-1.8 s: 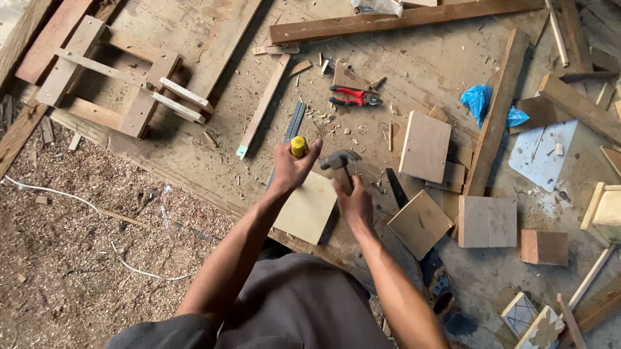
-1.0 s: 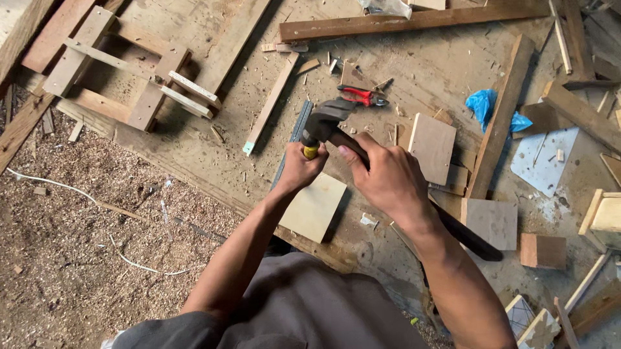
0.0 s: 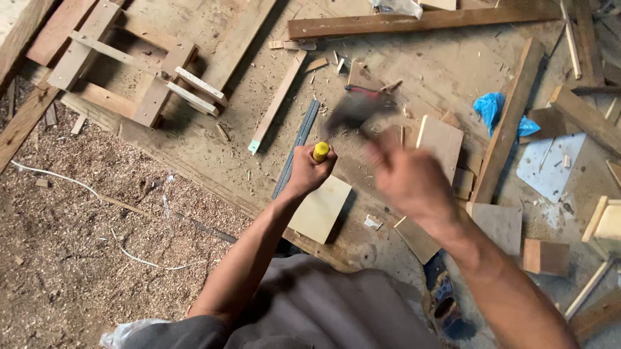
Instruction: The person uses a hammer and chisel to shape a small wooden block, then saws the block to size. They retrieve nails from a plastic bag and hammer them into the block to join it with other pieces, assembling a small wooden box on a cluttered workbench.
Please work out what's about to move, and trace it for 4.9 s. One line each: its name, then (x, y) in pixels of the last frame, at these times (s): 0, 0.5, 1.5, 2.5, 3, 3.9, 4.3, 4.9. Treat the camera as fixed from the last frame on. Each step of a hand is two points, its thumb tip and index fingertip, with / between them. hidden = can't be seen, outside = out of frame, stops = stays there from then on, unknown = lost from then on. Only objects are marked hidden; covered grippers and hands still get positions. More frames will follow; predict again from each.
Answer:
claw hammer with dark handle: (369, 134) (368, 160) (344, 180) (344, 180) (346, 178) (359, 134) (366, 136) (393, 145)
yellow-handled chisel: (320, 154) (320, 158) (276, 130) (299, 141) (305, 146) (310, 156) stops
left hand: (333, 151)/(330, 160) (336, 158)/(329, 165) (292, 119)/(287, 141) (313, 131)/(307, 152) (320, 135)/(315, 155) (325, 149)/(316, 164) (328, 157)/(321, 168) (326, 154)/(319, 167)
right hand: (371, 147)/(384, 143) (365, 171)/(381, 161) (330, 191)/(352, 182) (329, 192)/(350, 189) (336, 188)/(350, 187) (363, 145)/(374, 135) (371, 151)/(387, 140) (381, 143)/(389, 146)

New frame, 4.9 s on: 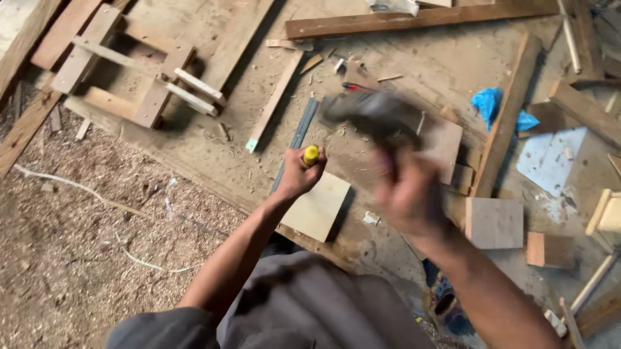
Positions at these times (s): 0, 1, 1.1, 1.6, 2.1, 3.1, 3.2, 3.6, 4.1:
claw hammer with dark handle: (386, 141) (340, 182) (339, 182) (341, 181) (341, 180) (346, 152) (344, 153) (355, 124) (339, 154)
yellow-handled chisel: (310, 157) (267, 141) (272, 143) (285, 147) (289, 147) (296, 156) (296, 159) (299, 154) (304, 158)
left hand: (324, 153)/(317, 166) (281, 130)/(281, 150) (288, 131)/(285, 151) (301, 136)/(297, 155) (304, 138)/(299, 157) (312, 152)/(307, 160) (311, 151)/(309, 159) (313, 146)/(306, 163) (318, 154)/(311, 163)
right hand: (374, 139)/(382, 142) (327, 193)/(348, 192) (327, 194)/(348, 188) (326, 192)/(347, 183) (325, 193)/(348, 188) (342, 163)/(357, 160) (339, 162)/(355, 161) (350, 140)/(358, 127) (336, 164)/(354, 150)

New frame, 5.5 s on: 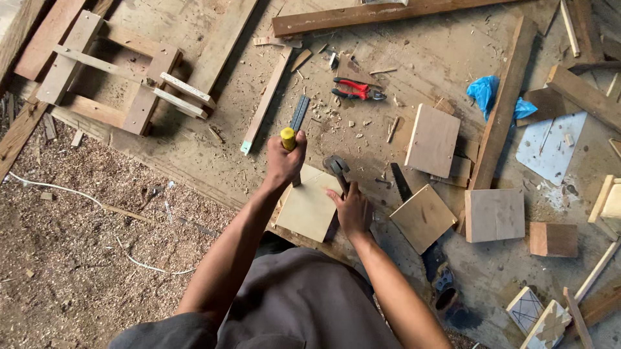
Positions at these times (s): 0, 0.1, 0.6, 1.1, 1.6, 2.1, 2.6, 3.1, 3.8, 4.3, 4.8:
claw hammer with dark handle: (341, 178) (340, 179) (353, 136) (327, 130) (343, 117) (368, 148) (348, 186) (345, 182) stops
yellow-handled chisel: (289, 142) (289, 143) (293, 145) (297, 152) (301, 145) (307, 163) (278, 137) (289, 137) (293, 135) (293, 134) (287, 131)
left hand: (303, 132)/(299, 155) (303, 132)/(298, 154) (308, 137)/(302, 157) (312, 140)/(308, 154) (313, 139)/(308, 153) (320, 156)/(311, 170) (291, 124)/(292, 144) (302, 127)/(300, 146) (306, 127)/(304, 148) (307, 126)/(305, 147) (299, 123)/(300, 142)
right hand: (327, 193)/(349, 191) (326, 193)/(348, 191) (350, 146)/(358, 153) (325, 133)/(338, 121) (341, 124)/(355, 116) (357, 156)/(370, 151) (332, 197)/(355, 197) (329, 196)/(352, 198) stops

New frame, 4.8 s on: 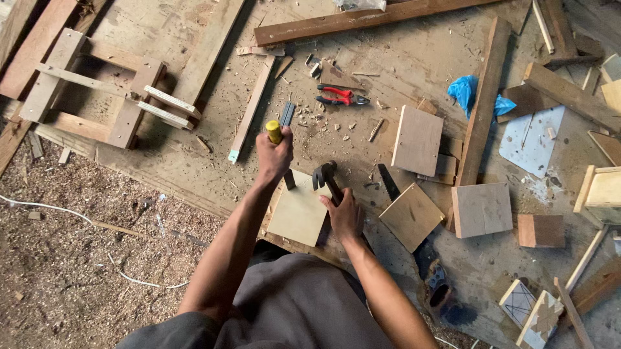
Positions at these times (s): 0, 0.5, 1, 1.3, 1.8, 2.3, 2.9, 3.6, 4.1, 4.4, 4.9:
claw hammer with dark handle: (332, 185) (348, 156) (328, 101) (337, 82) (359, 139) (340, 188) (336, 189) (334, 187) (336, 188) (338, 182) (343, 114)
yellow-handled chisel: (276, 135) (285, 138) (289, 145) (290, 145) (288, 145) (273, 137) (286, 138) (283, 127) (285, 129) (286, 126) (293, 140)
left hand: (287, 126)/(289, 145) (298, 131)/(296, 151) (302, 135)/(297, 154) (305, 135)/(297, 153) (303, 135)/(297, 155) (286, 124)/(286, 144) (300, 126)/(296, 145) (295, 118)/(294, 140) (297, 123)/(295, 140) (298, 122)/(294, 141) (306, 132)/(301, 151)
right hand: (319, 197)/(340, 195) (342, 163)/(351, 164) (331, 114)/(337, 96) (336, 97)/(350, 104) (352, 145)/(362, 153) (326, 199)/(348, 194) (325, 199)/(346, 197) (323, 200)/(344, 195) (324, 200)/(343, 198) (333, 194)/(348, 190) (341, 129)/(351, 120)

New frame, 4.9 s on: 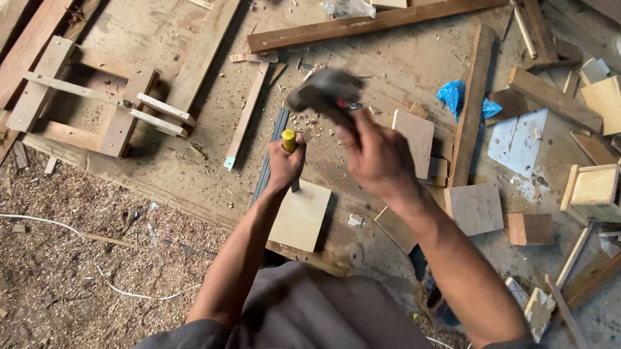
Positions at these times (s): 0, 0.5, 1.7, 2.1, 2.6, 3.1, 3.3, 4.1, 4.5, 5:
claw hammer with dark handle: (341, 116) (320, 102) (347, 110) (350, 119) (356, 108) (351, 138) (335, 162) (327, 178) (338, 161) (338, 101)
yellow-handled chisel: (289, 142) (299, 143) (311, 147) (311, 147) (316, 148) (265, 128) (269, 127) (285, 134) (287, 137) (291, 142)
left hand: (302, 134)/(298, 153) (311, 135)/(310, 146) (322, 149)/(317, 157) (319, 152)/(314, 157) (326, 151)/(318, 158) (277, 120)/(279, 141) (279, 116)/(281, 137) (295, 124)/(291, 142) (298, 128)/(295, 145) (303, 137)/(300, 147)
right hand: (340, 130)/(348, 122) (325, 106)/(335, 101) (346, 123)/(348, 106) (351, 130)/(359, 119) (355, 123)/(365, 117) (344, 148)/(355, 152) (331, 167)/(339, 168) (316, 184)/(331, 185) (331, 161)/(338, 166) (334, 111)/(346, 115)

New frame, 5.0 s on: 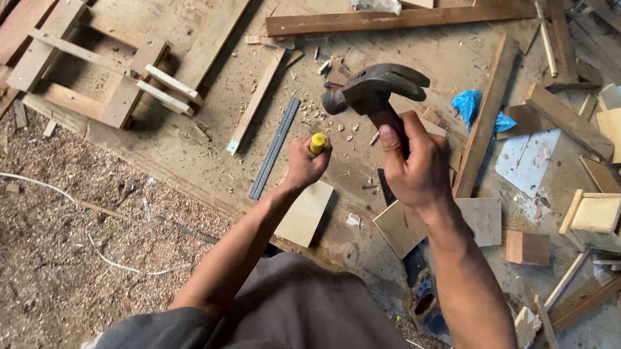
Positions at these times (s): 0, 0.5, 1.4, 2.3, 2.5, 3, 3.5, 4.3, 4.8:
claw hammer with dark handle: (384, 118) (395, 100) (364, 164) (365, 180) (381, 151) (369, 125) (392, 128) (379, 180) (401, 233)
yellow-handled chisel: (316, 145) (317, 142) (283, 114) (308, 128) (314, 138) (321, 145) (321, 147) (331, 162) (351, 213)
left hand: (329, 142)/(325, 152) (329, 140)/(326, 149) (296, 107)/(297, 126) (322, 121)/(317, 141) (328, 130)/(323, 148) (335, 140)/(328, 156) (335, 142)/(326, 152) (342, 164)/(339, 168) (356, 213)/(353, 207)
right hand: (380, 128)/(389, 133) (377, 116)/(390, 122) (358, 167)/(363, 178) (362, 185)/(362, 195) (378, 159)/(379, 172) (372, 135)/(383, 139) (388, 139)/(402, 141) (374, 186)/(381, 183) (393, 240)/(398, 238)

